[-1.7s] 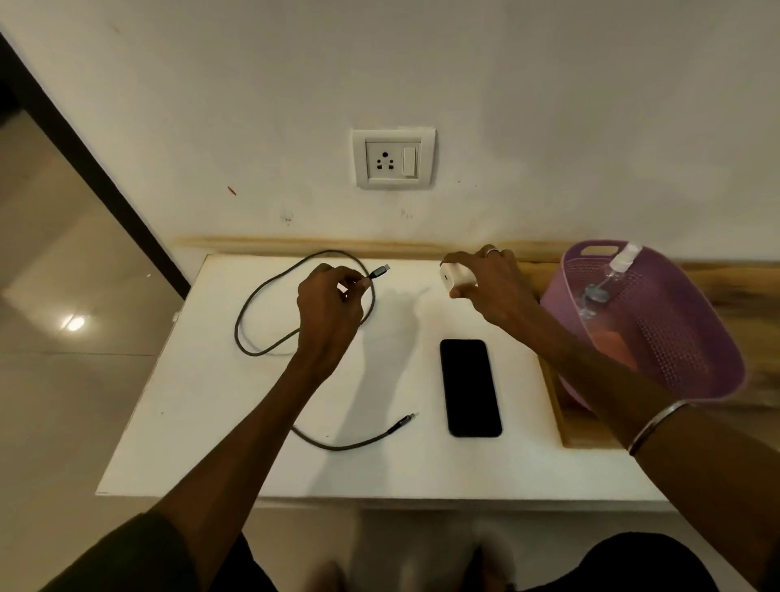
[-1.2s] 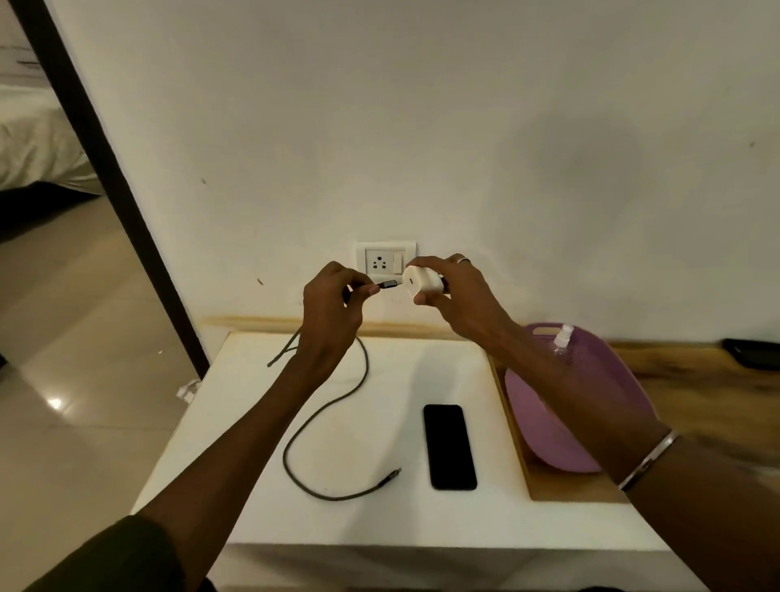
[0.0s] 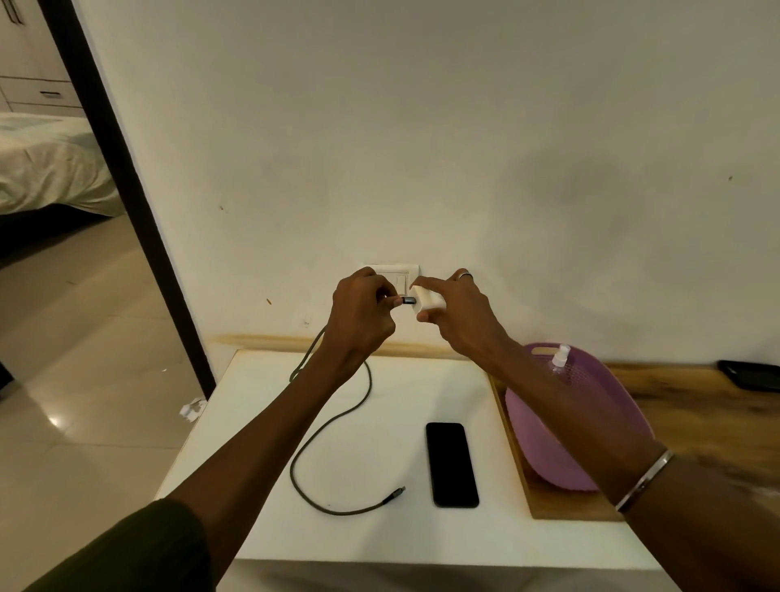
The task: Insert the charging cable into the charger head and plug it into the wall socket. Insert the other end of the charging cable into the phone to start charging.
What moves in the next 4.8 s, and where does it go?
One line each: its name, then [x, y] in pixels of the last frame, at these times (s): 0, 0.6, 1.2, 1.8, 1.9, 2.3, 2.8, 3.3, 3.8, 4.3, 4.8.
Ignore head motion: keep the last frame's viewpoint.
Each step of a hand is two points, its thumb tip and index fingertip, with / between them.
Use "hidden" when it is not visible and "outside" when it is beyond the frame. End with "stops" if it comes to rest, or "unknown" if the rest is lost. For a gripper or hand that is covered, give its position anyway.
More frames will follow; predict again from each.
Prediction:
dark charging cable: [355, 408] [356, 406] [340, 415] [353, 405] [353, 405] [353, 405] [357, 405] [357, 402] [363, 400] [335, 419] [333, 419]
white charger head: [428, 299] [429, 313] [408, 310] [389, 299] [389, 299] [386, 297] stops
left hand: [392, 301]/[391, 299] [412, 307]/[407, 320] [397, 313]/[393, 328] [384, 307]/[383, 315] [383, 307]/[381, 314] [381, 305]/[376, 311] [383, 302]/[381, 304] [381, 303]/[382, 300] [355, 357]/[360, 352] [388, 497]/[387, 490] [376, 488]/[390, 478]
right hand: [425, 311]/[417, 279] [425, 327]/[416, 299] [447, 352]/[444, 315] [452, 388]/[441, 365] [451, 392]/[439, 369] [444, 393]/[433, 374] [445, 389]/[441, 368] [434, 397]/[434, 372] [440, 434]/[457, 408] [425, 459]/[470, 421] [426, 467]/[466, 432]

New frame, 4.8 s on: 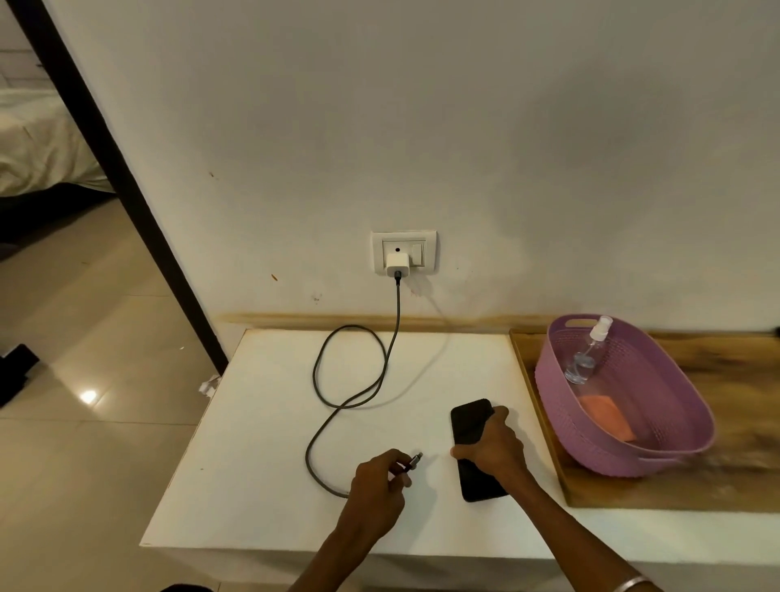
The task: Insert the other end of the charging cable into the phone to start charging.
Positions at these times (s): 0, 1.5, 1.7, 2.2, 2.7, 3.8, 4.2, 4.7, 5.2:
dark charging cable: [347, 404] [374, 420] [371, 425] [372, 429] [368, 438] [383, 413] stops
black smartphone: [477, 446] [484, 373] [486, 372] [490, 372] [494, 349] [484, 368] [477, 413] [461, 424] [461, 429]
left hand: [397, 476]/[411, 465] [465, 428]/[471, 418] [469, 426]/[476, 420] [468, 437]/[474, 427] [471, 427]/[473, 416] [481, 509]/[464, 474] [391, 515]/[400, 509] [386, 519]/[398, 510] [394, 513]/[405, 495]
right hand: [449, 451]/[492, 412] [513, 358]/[473, 348] [517, 357]/[476, 346] [523, 352]/[480, 343] [538, 323]/[477, 315] [493, 342]/[471, 349] [451, 403]/[474, 402] [437, 439]/[478, 409] [440, 438]/[484, 422]

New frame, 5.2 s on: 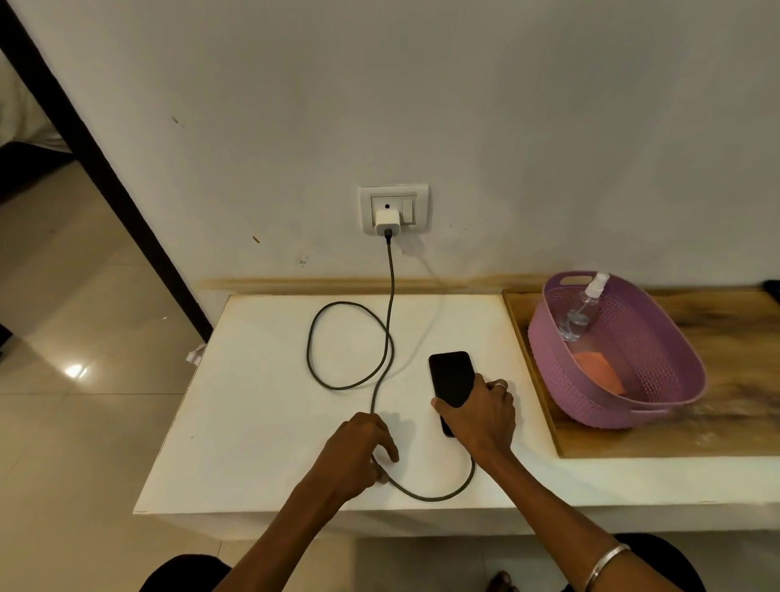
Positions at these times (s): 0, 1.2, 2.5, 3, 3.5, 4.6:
black smartphone: [455, 389] [459, 396] [459, 396] [459, 396] [456, 395] [438, 344]
left hand: [390, 471]/[400, 454] [374, 309]/[369, 289] [363, 396]/[342, 348] [383, 422]/[359, 387] [360, 433]/[347, 380] [358, 392]/[368, 378]
right hand: [434, 398]/[478, 381] [428, 273]/[414, 227] [488, 404]/[498, 373] [465, 427]/[493, 402] [442, 439]/[483, 407] [436, 377]/[456, 350]

